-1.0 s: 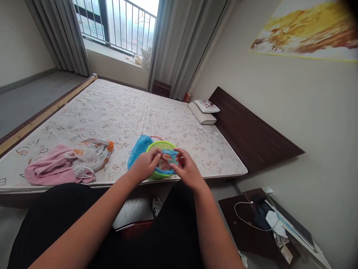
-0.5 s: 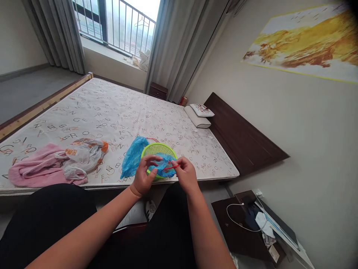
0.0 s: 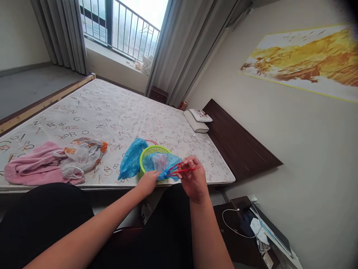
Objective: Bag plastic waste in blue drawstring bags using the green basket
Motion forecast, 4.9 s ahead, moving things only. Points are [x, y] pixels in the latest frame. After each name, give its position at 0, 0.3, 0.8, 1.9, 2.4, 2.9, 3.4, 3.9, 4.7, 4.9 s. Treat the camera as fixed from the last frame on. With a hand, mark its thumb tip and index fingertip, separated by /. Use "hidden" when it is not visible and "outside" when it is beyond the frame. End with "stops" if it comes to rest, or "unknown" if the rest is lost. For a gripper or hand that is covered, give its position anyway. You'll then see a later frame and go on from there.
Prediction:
filled blue drawstring bag: [162, 164] [165, 166] [158, 162] [155, 159] [156, 160] [157, 158] [159, 163] [162, 161] [160, 161] [160, 157]
left hand: [157, 179]/[165, 173] [161, 179]/[163, 166] [162, 183]/[166, 179] [172, 175]/[176, 160] [178, 185]/[178, 174] [167, 165]/[168, 173] [161, 160]/[161, 166] [157, 158]/[157, 161] [163, 167]/[162, 172] [165, 166]/[166, 170]
right hand: [189, 159]/[186, 164] [204, 158]/[203, 167] [199, 163]/[200, 173] [202, 159]/[197, 146] [210, 159]/[200, 149] [195, 159]/[196, 158] [189, 165]/[191, 163] [171, 179]/[168, 175] [166, 173]/[165, 174] [165, 173]/[164, 174]

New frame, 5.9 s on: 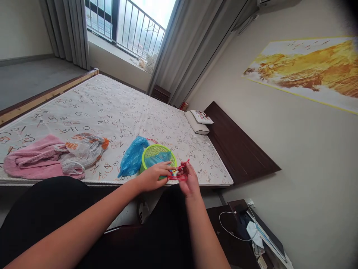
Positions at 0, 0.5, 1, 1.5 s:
filled blue drawstring bag: [159, 159] [162, 165] [162, 164] [160, 151]
green plastic basket: [158, 161] [158, 161] [158, 161] [156, 170]
left hand: [169, 180]/[175, 181] [159, 166]/[159, 170] [158, 171]/[161, 169] [147, 181]/[150, 169]
right hand: [186, 162]/[185, 163] [197, 162]/[198, 163] [158, 178]/[160, 170] [166, 123]/[167, 122]

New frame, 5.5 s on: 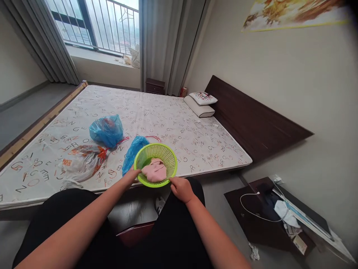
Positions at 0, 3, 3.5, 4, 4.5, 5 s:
empty blue drawstring bag: [132, 152] [132, 152] [132, 152] [132, 152] [133, 160] [139, 190]
pink towel: [154, 171] [155, 146] [55, 115] [46, 176] stops
left hand: [144, 170]/[142, 163] [149, 167]/[148, 164] [143, 167]/[146, 169] [146, 176]/[146, 174] [132, 181]/[134, 179] [166, 207]/[167, 206]
right hand: [172, 184]/[168, 181] [140, 145]/[141, 147] [41, 111]/[42, 121] [160, 179]/[157, 177] [180, 185]/[175, 185] [161, 184]/[161, 191]

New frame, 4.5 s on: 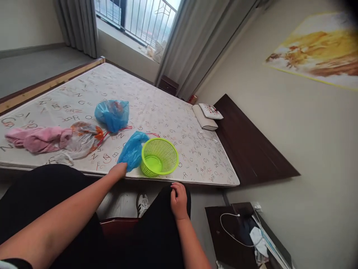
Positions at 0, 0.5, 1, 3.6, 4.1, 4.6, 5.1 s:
empty blue drawstring bag: [132, 151] [136, 183] [135, 203] [151, 189] [154, 195] [145, 200] [129, 195]
left hand: [126, 171]/[128, 170] [156, 207]/[157, 206] [134, 171]/[130, 176] unknown
right hand: [175, 189]/[171, 187] [156, 182]/[153, 189] [143, 200]/[142, 200] [175, 173]/[180, 171] [175, 178]/[176, 174] [176, 179]/[178, 169] [155, 188]/[152, 186]

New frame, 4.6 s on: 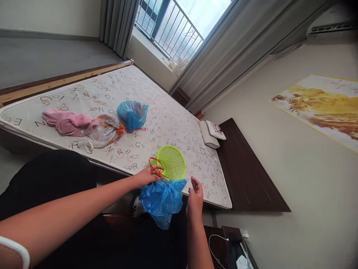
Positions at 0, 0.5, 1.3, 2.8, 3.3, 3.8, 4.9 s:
empty blue drawstring bag: [163, 200] [150, 192] [158, 197] [142, 183] [146, 179] [143, 185] [147, 178]
left hand: [160, 182]/[164, 170] [160, 165]/[159, 158] [162, 190]/[168, 170] [153, 169]/[158, 161] [150, 171]/[163, 165] [155, 162]/[159, 162] [160, 166]/[159, 166]
right hand: [189, 187]/[191, 178] [169, 191]/[165, 189] [180, 184]/[179, 185] [170, 178]/[169, 172] [158, 185]/[164, 169] [163, 177]/[166, 170] [166, 175]/[169, 164]

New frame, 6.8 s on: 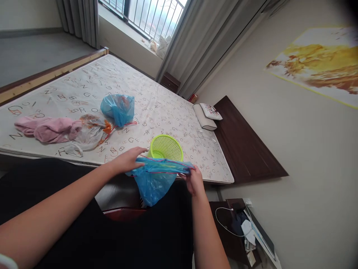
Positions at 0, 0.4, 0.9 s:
left hand: [144, 165]/[148, 154] [136, 151]/[138, 150] [132, 144]/[137, 144]
right hand: [187, 167]/[189, 166] [187, 165]/[188, 164] [185, 175]/[188, 177]

